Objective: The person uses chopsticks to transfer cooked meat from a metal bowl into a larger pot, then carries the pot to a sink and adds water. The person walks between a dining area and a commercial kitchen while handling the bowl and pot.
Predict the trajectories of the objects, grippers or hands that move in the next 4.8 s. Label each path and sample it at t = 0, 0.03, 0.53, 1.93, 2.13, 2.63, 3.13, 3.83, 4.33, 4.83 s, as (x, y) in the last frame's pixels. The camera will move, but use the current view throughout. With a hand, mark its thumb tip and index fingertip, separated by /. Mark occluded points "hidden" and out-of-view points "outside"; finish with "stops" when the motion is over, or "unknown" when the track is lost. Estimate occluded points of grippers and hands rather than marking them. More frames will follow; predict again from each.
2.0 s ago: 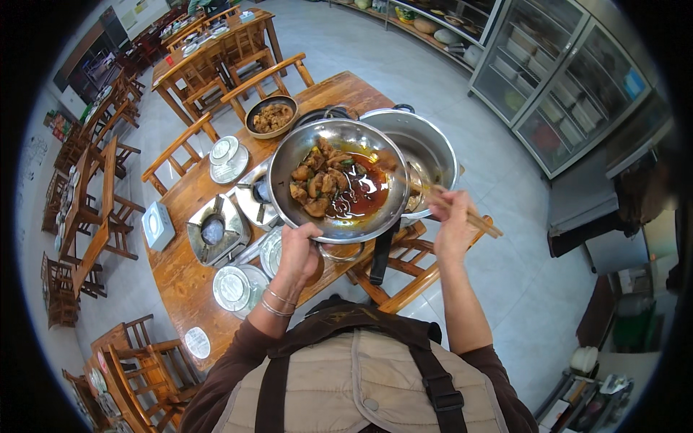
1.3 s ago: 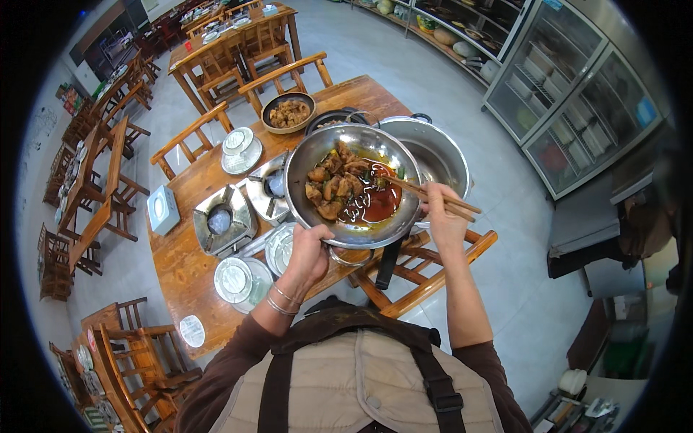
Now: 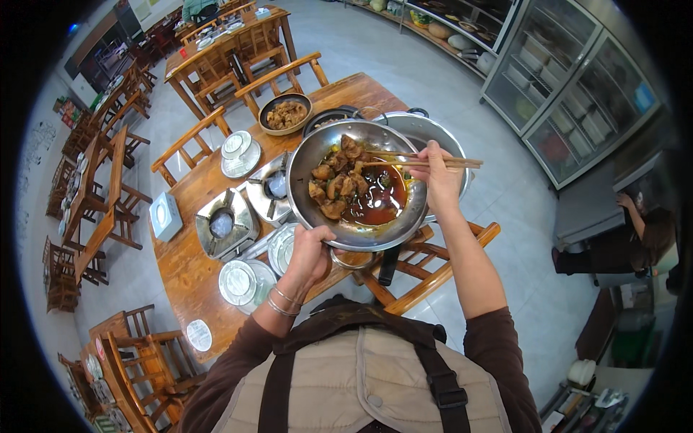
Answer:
pair of long wooden chopsticks: (423, 160) (425, 161) (430, 165) (442, 179) (433, 179) (430, 174) (451, 184) (432, 154) (465, 170) (435, 172)
right hand: (429, 143)/(419, 155) (434, 144)/(423, 156) (453, 151)/(440, 160) (435, 168)/(427, 166) (420, 169)/(414, 164) (434, 162)/(424, 167) (449, 172)/(442, 173) (422, 143)/(421, 150) (465, 151)/(454, 162) (431, 157)/(424, 163)

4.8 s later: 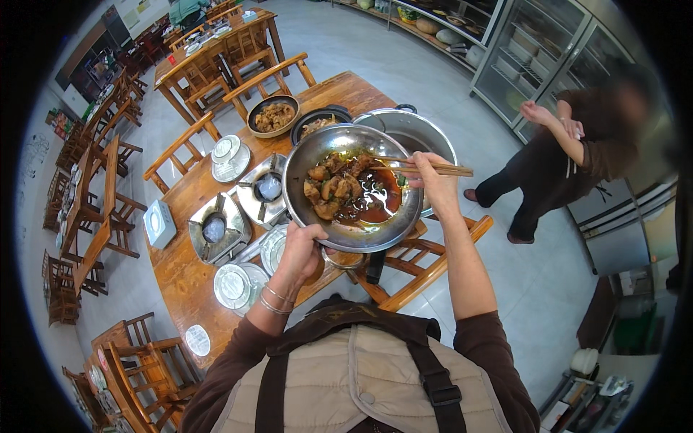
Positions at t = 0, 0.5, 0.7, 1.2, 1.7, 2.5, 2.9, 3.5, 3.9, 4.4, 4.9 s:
pair of long wooden chopsticks: (422, 167) (438, 170) (466, 161) (390, 182) (385, 192) (411, 172) (411, 182) (455, 167) (410, 213) (362, 239) (352, 233)
braised meat piece: (363, 163) (375, 144) (415, 128) hidden hidden hidden hidden hidden hidden hidden hidden
braised meat piece: hidden hidden hidden hidden hidden (359, 164) (367, 161) (413, 140) hidden hidden hidden
right hand: (418, 152)/(411, 159) (456, 161)/(443, 166) (478, 149)/(467, 153) (373, 181)/(372, 172) (368, 197)/(369, 186) (407, 164)/(402, 164) (400, 175)/(399, 171) (457, 159)/(451, 156) (396, 207)/(390, 198) (349, 238)/(352, 225) (350, 231)/(351, 221)

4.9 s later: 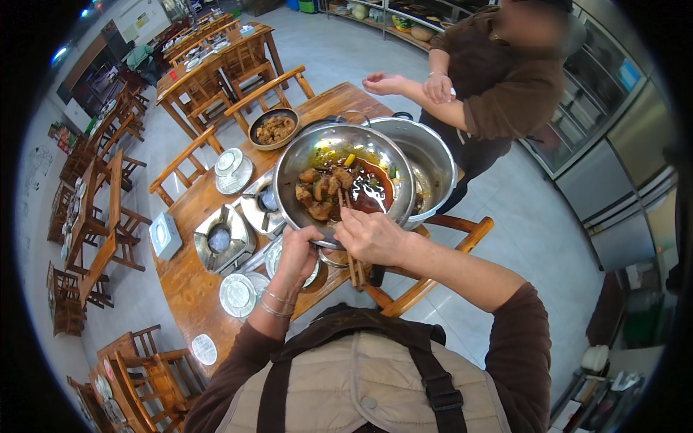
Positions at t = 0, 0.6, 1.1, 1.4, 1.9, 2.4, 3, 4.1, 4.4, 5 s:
shallow steel bowl: (344, 185) (355, 172) (362, 167) (360, 167) (356, 168) (358, 172) (356, 176) (363, 179) stops
pair of long wooden chopsticks: (351, 238) (431, 194) (424, 182) (401, 187) (352, 202) (386, 179) (391, 202) (436, 154) (429, 161) (444, 164)
left hand: (317, 233)/(319, 221) (327, 221)/(330, 209) (336, 211)/(338, 200) (337, 211)/(339, 198) (340, 216)/(343, 205) (338, 219)/(341, 203) (336, 222)/(338, 206) (338, 222)/(343, 210) stops
right hand: (349, 236)/(349, 226) (418, 181)/(410, 179) (420, 170)/(410, 170) (391, 178)/(388, 177) (341, 203)/(351, 197) (375, 187)/(382, 179) (372, 199)/(375, 193) (435, 136)/(427, 142) (429, 145)/(420, 152) (439, 150)/(433, 153)

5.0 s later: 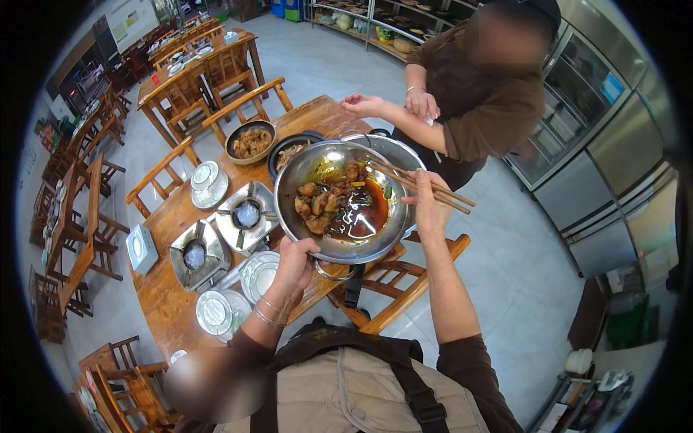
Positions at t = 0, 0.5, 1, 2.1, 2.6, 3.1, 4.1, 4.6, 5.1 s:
shallow steel bowl: (342, 201) (345, 204) (342, 202) (334, 200) (334, 201) (338, 202) (325, 203) (329, 205) (329, 212)
pair of long wooden chopsticks: (422, 186) (413, 183) (417, 185) (422, 196) (415, 188) (404, 187) (353, 227) (361, 234) (337, 227)
left hand: (315, 246)/(318, 232) (316, 249)/(318, 234) (311, 246)/(316, 233) (305, 247)/(306, 234) (307, 247)/(308, 231) (311, 247)/(312, 233) (301, 250)/(302, 232) (303, 256)/(305, 239) (302, 262)/(305, 245)
right hand: (417, 172)/(411, 175) (406, 167)/(401, 169) (417, 167)/(408, 172) (416, 176)/(404, 180) (423, 172)/(410, 176) (420, 173)/(405, 180) (338, 221)/(339, 214) (345, 231)/(349, 224) (327, 230)/(334, 226)

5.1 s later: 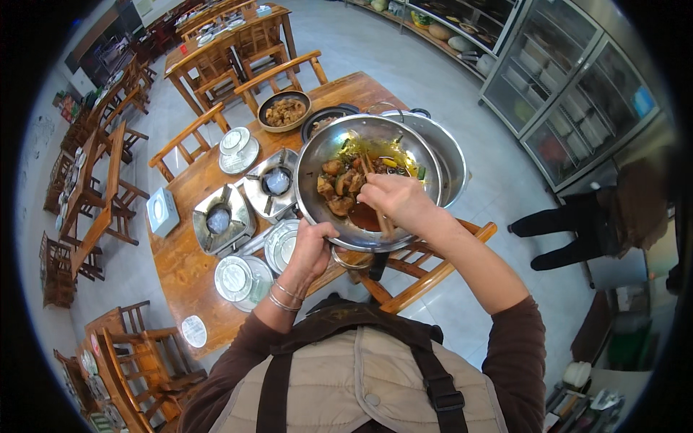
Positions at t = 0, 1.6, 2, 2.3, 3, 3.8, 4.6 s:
shallow steel bowl: (368, 182) (360, 179) (360, 177) (362, 177) (356, 177) (359, 176) (348, 171)
pair of long wooden chopsticks: (376, 197) (470, 174) (381, 237) (356, 238) (346, 217) (435, 167) (435, 231)
braised meat piece: hidden hidden hidden hidden hidden (386, 173) (373, 193)
left hand: (335, 230)/(340, 213) (330, 223)/(332, 208) (333, 221)/(336, 203) (333, 221)/(337, 203) (332, 217)/(335, 207) (333, 220)/(335, 205) (324, 217)/(324, 208)
right hand: (365, 199)/(373, 195) (458, 157)/(445, 160) (365, 243)/(370, 229) (344, 238)/(348, 224) (338, 213)/(345, 207) (424, 154)/(420, 157) (438, 223)/(427, 223)

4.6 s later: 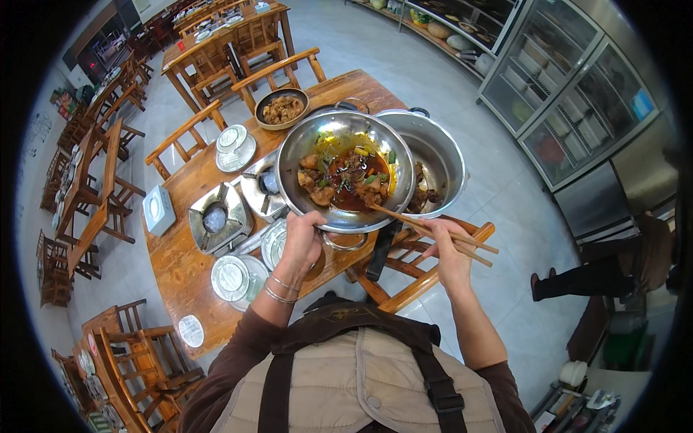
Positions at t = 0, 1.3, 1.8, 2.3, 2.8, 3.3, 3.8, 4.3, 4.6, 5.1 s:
pair of long wooden chopsticks: (433, 232) (440, 197) (421, 178) (445, 197) (438, 196) (459, 179) (471, 167) (385, 173) (410, 175) (394, 174)
braised meat piece: (371, 194) (376, 190) (376, 193) (376, 190) (377, 189) (392, 152) hidden hidden hidden hidden
left hand: (321, 217)/(321, 208) (324, 219)/(324, 203) (328, 220)/(328, 203) (328, 218)/(329, 204) (327, 219)/(329, 204) (325, 215)/(327, 205) (323, 213)/(325, 203) (332, 218)/(334, 198) stops
right hand: (436, 224)/(425, 224) (438, 178)/(424, 184) (424, 160)/(414, 168) (450, 177)/(436, 183) (457, 181)/(441, 191) (485, 174)/(470, 181) (497, 164)/(483, 165) (385, 159)/(376, 161) (403, 159)/(396, 162) (401, 160)/(388, 163)

